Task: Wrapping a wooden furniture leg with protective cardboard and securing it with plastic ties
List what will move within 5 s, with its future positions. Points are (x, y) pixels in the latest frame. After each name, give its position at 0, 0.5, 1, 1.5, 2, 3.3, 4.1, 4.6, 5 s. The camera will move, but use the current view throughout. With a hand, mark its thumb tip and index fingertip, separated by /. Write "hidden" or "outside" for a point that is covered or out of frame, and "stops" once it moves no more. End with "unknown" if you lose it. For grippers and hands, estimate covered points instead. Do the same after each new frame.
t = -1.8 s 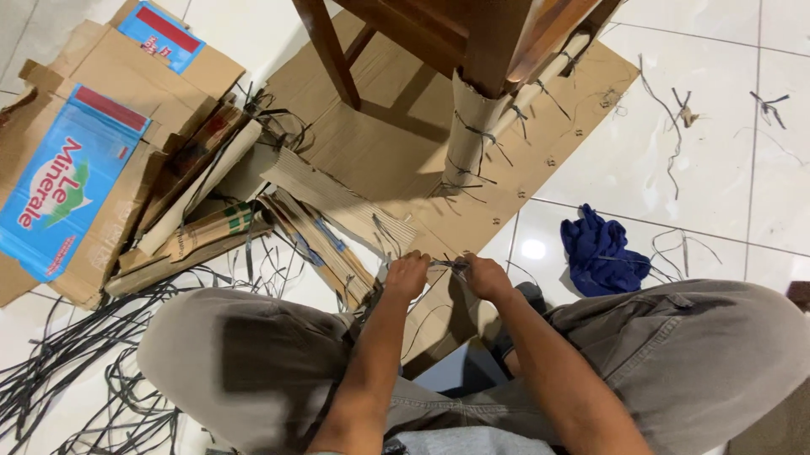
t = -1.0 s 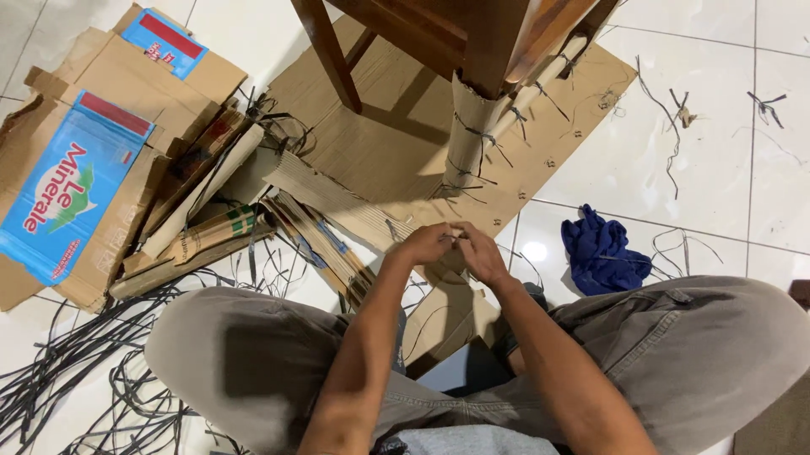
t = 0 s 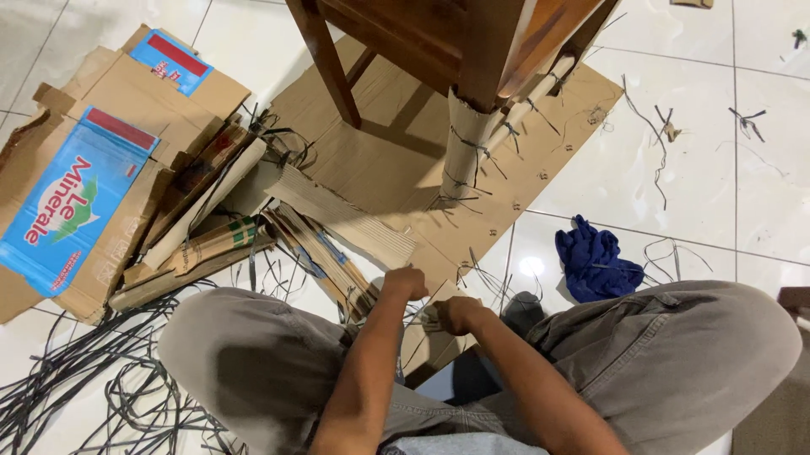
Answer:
wooden chair: (449, 51) (449, 51) outside outside outside outside outside (467, 0) (467, 0)
corrugated cardboard strip: (342, 217) (342, 217) (342, 217) (342, 217) (342, 217) (342, 217) (342, 217) (524, 221) (518, 228)
blue cloth: (595, 263) (595, 263) (595, 263) (595, 263) (595, 263) (595, 263) (595, 263) (623, 251) (643, 319)
bunch of black plastic ties: (424, 310) (443, 319) stops
left hand: (425, 290)/(416, 287) (407, 154)/(403, 160) (312, 27)/(305, 21) outside outside (361, 82)/(346, 77) (424, 102)/(399, 110) (491, 237)/(484, 214) (478, 248)/(483, 226)
right hand: (441, 325)/(440, 314) (486, 144)/(490, 146) (485, 51)/(491, 47) (493, 75)/(506, 69) outside/(594, 6) outside (649, 65)/(640, 76) (584, 286)/(597, 247) (611, 291)/(617, 309)

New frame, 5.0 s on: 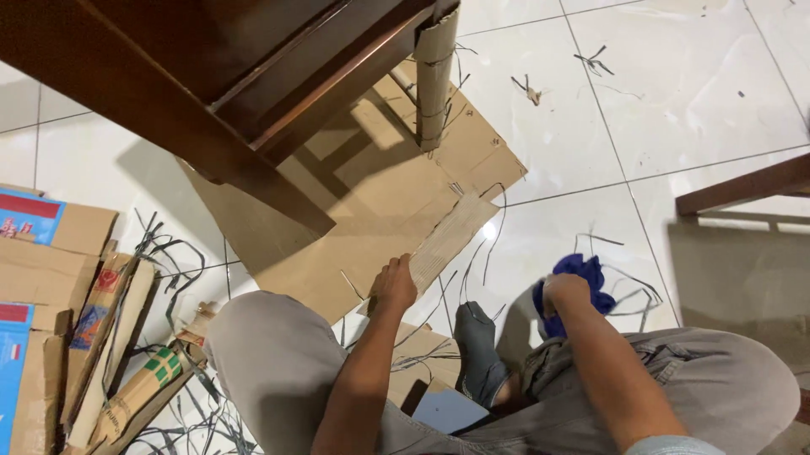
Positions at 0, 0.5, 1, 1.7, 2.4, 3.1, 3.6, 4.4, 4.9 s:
corrugated cardboard strip: (437, 249) (432, 245) (415, 220) (406, 214) (405, 219) (406, 216) (408, 220) (405, 200) (305, 210)
black plastic tie: (499, 221) (499, 221) (499, 221) (499, 221) (499, 221) (499, 221) (484, 196) (428, 223) (295, 282)
left hand: (409, 281)/(406, 257) (391, 270)/(396, 259) (374, 253)/(381, 242) (374, 250)/(377, 239) (378, 251)/(381, 243) (399, 251)/(396, 238) (410, 266)/(410, 257) (391, 255)/(386, 244) (331, 249)/(328, 249)
right hand: (542, 273)/(555, 285) (456, 289)/(471, 294) (432, 279)/(426, 287) (479, 275)/(483, 260) (459, 270)/(459, 256) (444, 261)/(441, 246) (467, 237)/(466, 235) (440, 219)/(439, 212) (343, 239)/(347, 216)

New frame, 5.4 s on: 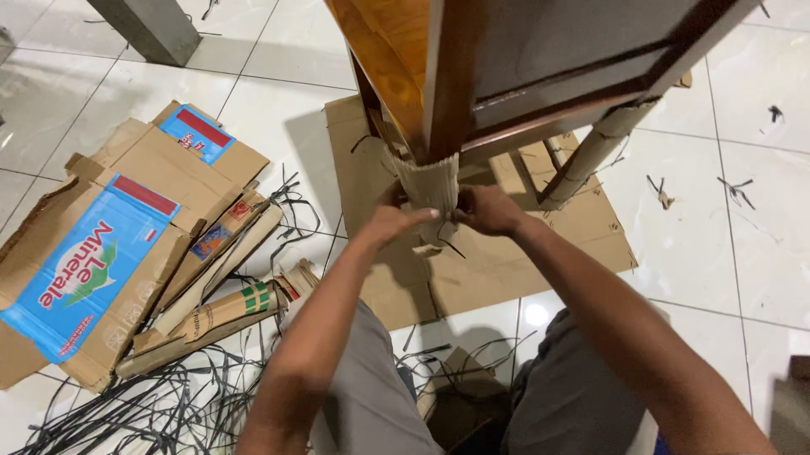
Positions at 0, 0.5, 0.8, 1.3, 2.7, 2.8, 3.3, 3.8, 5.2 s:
black plastic tie: (449, 230) (445, 205) (444, 198) (462, 175) (425, 173) (424, 171) (419, 178) (409, 181) (411, 187)
left hand: (439, 211)/(414, 186) (456, 183)/(422, 201) (451, 193)/(423, 176) (453, 193)/(431, 173) (419, 200)/(414, 181) (421, 198)/(413, 180) (417, 211)/(411, 179) (397, 180)/(399, 178) (423, 203)/(421, 203)
right hand: (444, 215)/(459, 213) (450, 217)/(459, 215) (461, 206)/(460, 207) (461, 180)/(462, 186) (406, 195)/(436, 198) (405, 192)/(433, 196) (414, 195)/(447, 202) (407, 197)/(439, 206) (431, 200)/(434, 202)

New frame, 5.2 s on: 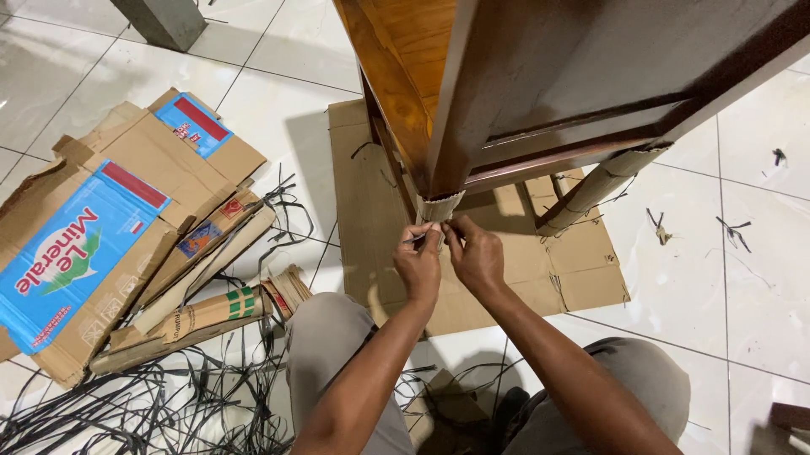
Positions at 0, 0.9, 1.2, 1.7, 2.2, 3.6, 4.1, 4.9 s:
left hand: (437, 228)/(434, 228) (442, 242)/(438, 236) (429, 249)/(433, 242) (425, 249)/(430, 242) (426, 246)/(428, 244) (427, 235)/(423, 228) (422, 239)/(424, 237) (416, 223)/(416, 226)
right hand: (446, 228)/(448, 230) (458, 264)/(457, 262) (437, 235)/(439, 236) (439, 233)/(440, 238) (442, 242)/(439, 235) (444, 238)/(444, 238) (444, 243)/(446, 239) (450, 249)/(444, 239)

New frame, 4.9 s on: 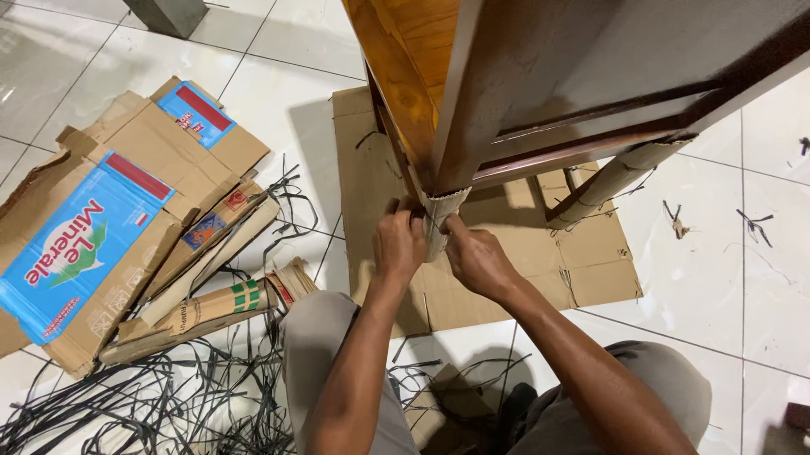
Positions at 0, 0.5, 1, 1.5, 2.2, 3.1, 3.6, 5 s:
left hand: (418, 217)/(418, 220) (418, 235)/(422, 231) (423, 231)/(424, 229) (423, 219)/(426, 228) (421, 221)/(420, 226) (423, 226)/(425, 221) (423, 225)/(427, 221) (417, 217)/(421, 214)
right hand: (454, 244)/(446, 233) (448, 238)/(440, 228) (435, 230)/(431, 224) (432, 227)/(427, 221) (436, 224)/(438, 222) (436, 226)/(432, 221) (435, 227)/(432, 224) (467, 274)/(465, 271)

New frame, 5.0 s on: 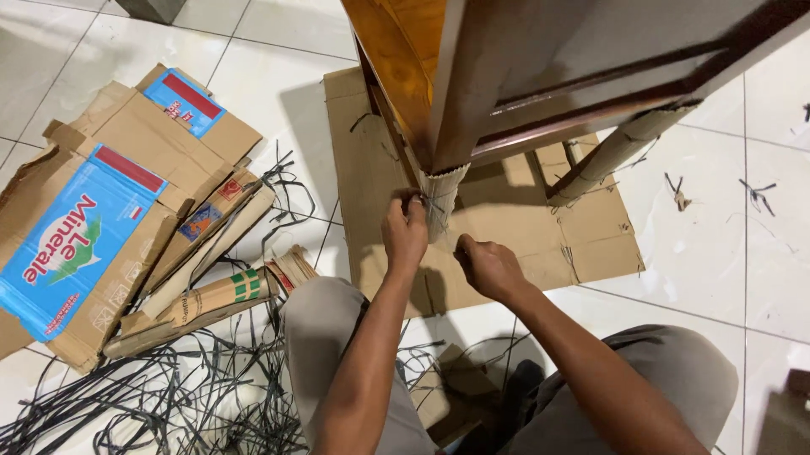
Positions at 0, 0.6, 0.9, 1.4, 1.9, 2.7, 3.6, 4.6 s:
black plastic tie: hidden hidden (475, 342) (469, 323) (477, 275) (507, 224) (451, 208) (439, 223)
left hand: (415, 203)/(419, 200) (453, 274)/(459, 270) (459, 299)/(466, 295) (459, 302)/(466, 298) (470, 276)/(472, 287) (407, 205)/(409, 214) (421, 172)/(424, 180) (409, 214)/(411, 226)
right hand: (467, 259)/(465, 255) (498, 322)/(495, 318) (488, 348)/(478, 344) (480, 333)/(473, 327) (489, 267)/(485, 257) (496, 201)/(497, 207) (460, 193)/(458, 188) (456, 217)/(455, 218)

